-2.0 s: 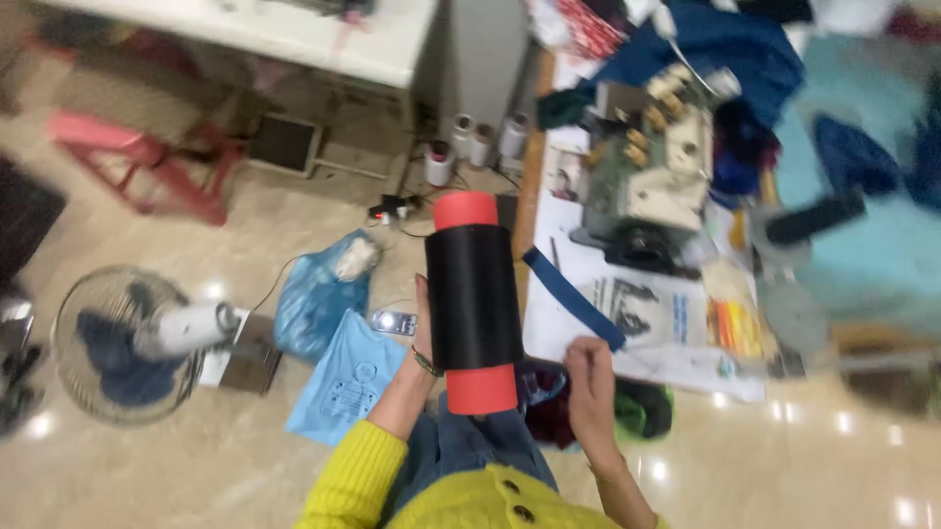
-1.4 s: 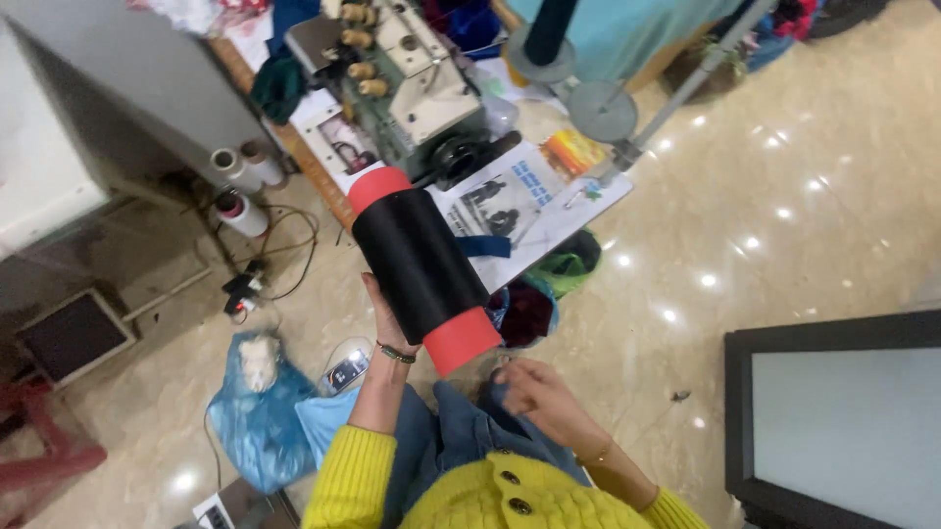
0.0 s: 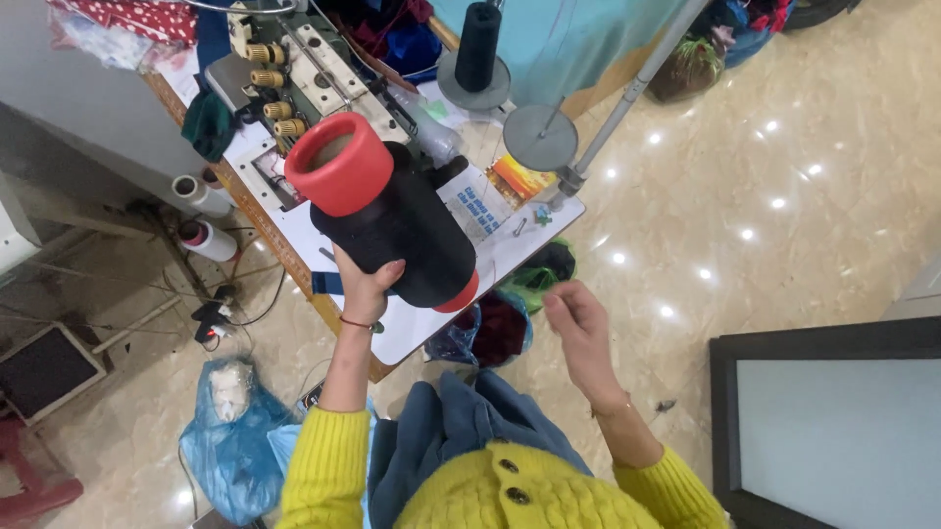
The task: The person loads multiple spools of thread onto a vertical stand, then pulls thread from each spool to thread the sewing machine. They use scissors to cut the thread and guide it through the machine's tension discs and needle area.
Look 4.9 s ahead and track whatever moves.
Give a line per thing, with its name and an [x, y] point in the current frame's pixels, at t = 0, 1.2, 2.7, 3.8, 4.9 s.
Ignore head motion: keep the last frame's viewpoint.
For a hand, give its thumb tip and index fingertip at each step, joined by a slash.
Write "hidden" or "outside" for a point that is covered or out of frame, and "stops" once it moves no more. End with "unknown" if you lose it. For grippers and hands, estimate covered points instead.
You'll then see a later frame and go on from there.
black thread spool with red core: [388, 217] [484, 222] [481, 223] [494, 254] [494, 254]
dark blue fabric strip: [326, 282] [326, 282] [352, 256] [352, 267] [352, 267]
left hand: [411, 261]/[355, 212] [507, 265]/[445, 202] [398, 234]/[385, 228] [516, 258]/[510, 223] [579, 216]/[562, 269]
right hand: [548, 297]/[542, 298] [526, 313]/[519, 314] [500, 266]/[515, 224] [558, 233]/[548, 233] [580, 224]/[583, 246]

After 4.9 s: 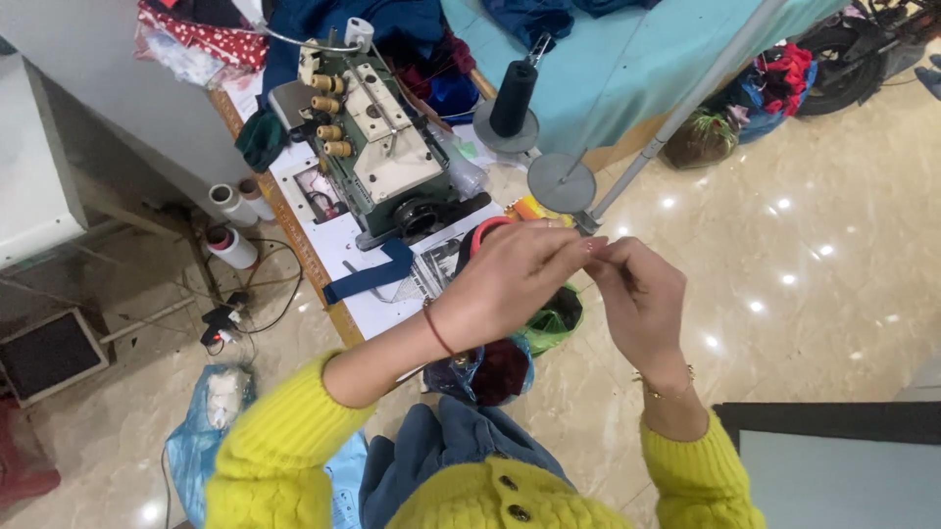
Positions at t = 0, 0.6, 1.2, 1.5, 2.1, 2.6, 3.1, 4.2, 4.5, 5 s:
left hand: [589, 236]/[570, 285] [575, 230]/[538, 260] [558, 221]/[526, 259] [570, 247]/[550, 272] [558, 232]/[579, 233] [575, 230]/[577, 250] [569, 218]/[559, 235] [586, 175]/[558, 209] [579, 176]/[566, 208] [506, 152]/[486, 150]
right hand: [589, 250]/[590, 270] [581, 259]/[570, 228] [597, 281]/[563, 273] [563, 261]/[571, 286] [587, 335]/[557, 360] [563, 259]/[575, 189] [580, 240]/[582, 237] [581, 198]/[589, 225] [615, 173]/[627, 172] [597, 163]/[577, 144]

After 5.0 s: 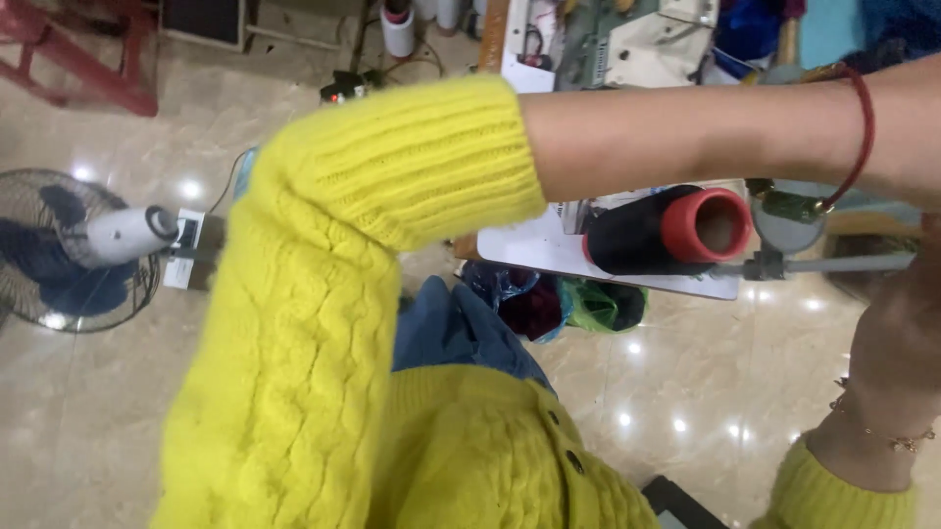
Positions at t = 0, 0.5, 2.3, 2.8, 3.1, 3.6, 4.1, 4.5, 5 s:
left hand: [899, 169]/[876, 149] outside unknown
right hand: [932, 255]/[936, 217] outside/[927, 272] unknown

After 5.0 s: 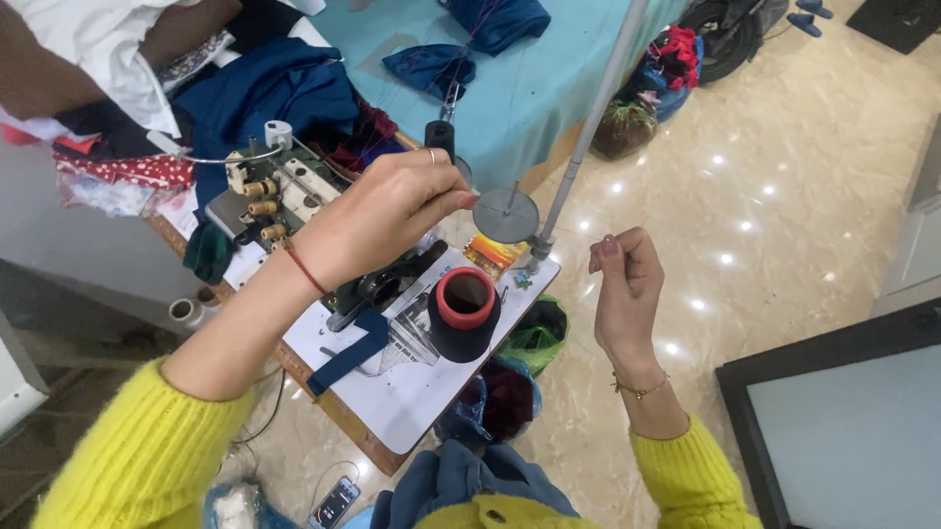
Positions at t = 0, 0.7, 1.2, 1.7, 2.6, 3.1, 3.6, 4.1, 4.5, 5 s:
black thread spool with white patterned core: hidden hidden hidden hidden [358, 407] [358, 407] [366, 426] outside outside [433, 497]
left hand: [470, 190]/[458, 213] [489, 216]/[496, 218] [485, 218]/[488, 225] [429, 322]/[433, 293] outside outside outside outside outside outside/[400, 462]
right hand: [611, 236]/[600, 257] [646, 256]/[627, 266] [642, 265]/[628, 281] [585, 352]/[582, 345] [429, 469]/[436, 461] [376, 436]/[377, 428] [361, 442]/[370, 429] outside outside [452, 524]/[459, 502]

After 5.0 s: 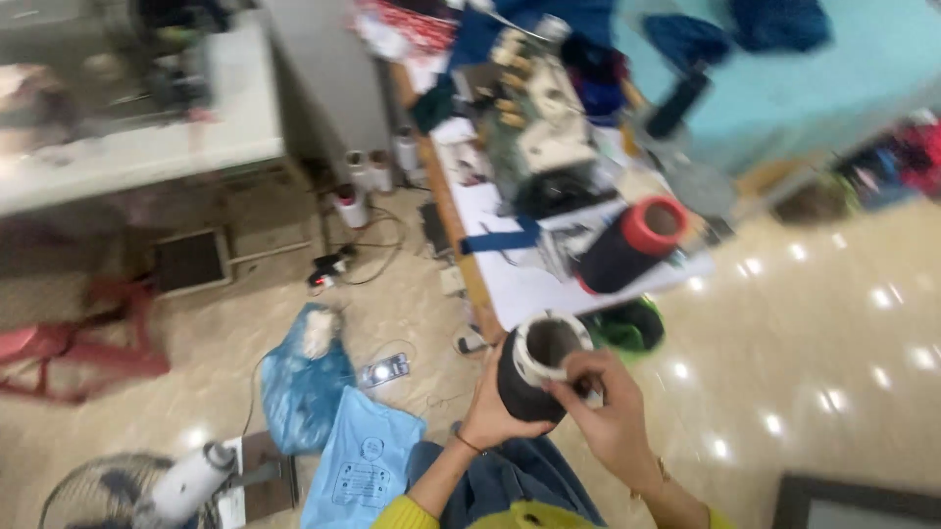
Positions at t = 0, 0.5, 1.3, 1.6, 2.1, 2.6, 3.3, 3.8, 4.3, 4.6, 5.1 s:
black thread spool with white patterned core: [541, 367] [678, 345] [770, 216] [872, 260] [861, 267] [790, 229] [783, 215] stops
left hand: [545, 421]/[516, 336] [669, 367]/[650, 325] [782, 261]/[719, 206] [822, 316]/[787, 236] [718, 308]/[716, 312] [741, 317]/[760, 330] [807, 251]/[836, 258] [755, 239]/[778, 246] [705, 306]/[689, 303] [691, 311]/[681, 295] outside
right hand: [552, 390]/[570, 375] [742, 376]/[681, 377] [851, 302]/[868, 273] [831, 301]/[916, 253] [846, 325]/[918, 297] [756, 270]/[808, 241] [839, 293]/[790, 279] [895, 312]/[893, 314] [866, 178]/[869, 184] [859, 156]/[858, 151] outside

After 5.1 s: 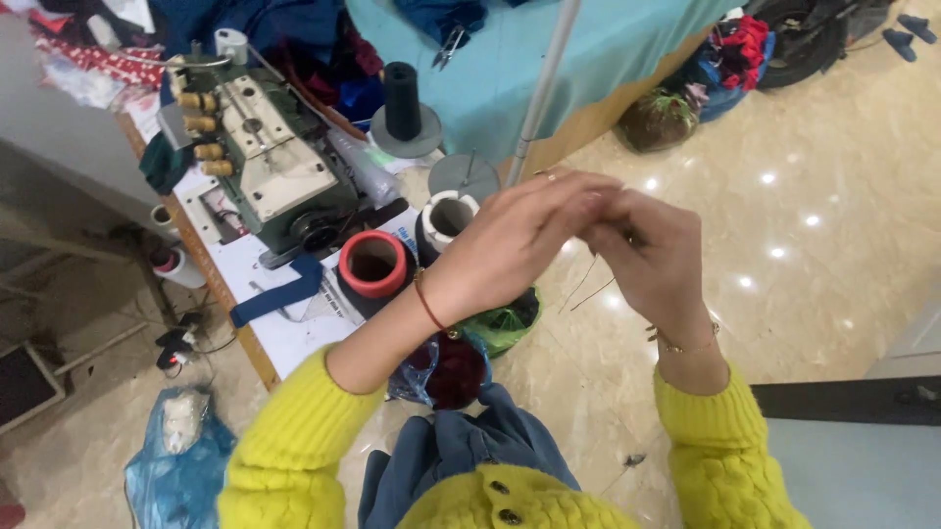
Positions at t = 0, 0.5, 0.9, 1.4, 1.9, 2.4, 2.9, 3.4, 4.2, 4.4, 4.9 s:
left hand: [588, 203]/[624, 188] [596, 145]/[576, 177] [600, 121]/[566, 155] [616, 133]/[562, 151] [615, 138]/[570, 180] [601, 128]/[578, 167] [592, 122]/[582, 163] [625, 135]/[580, 134] [614, 65]/[586, 145] [618, 58]/[597, 145] [590, 101]/[590, 107]
right hand: [583, 221]/[579, 227] [599, 170]/[594, 176] [624, 165]/[621, 167] [629, 165]/[617, 186] [632, 147]/[620, 162] [600, 164]/[586, 153] [596, 159]/[614, 204] [598, 218]/[596, 175] [586, 166]/[616, 133] [576, 119]/[593, 115] [626, 128]/[628, 141]

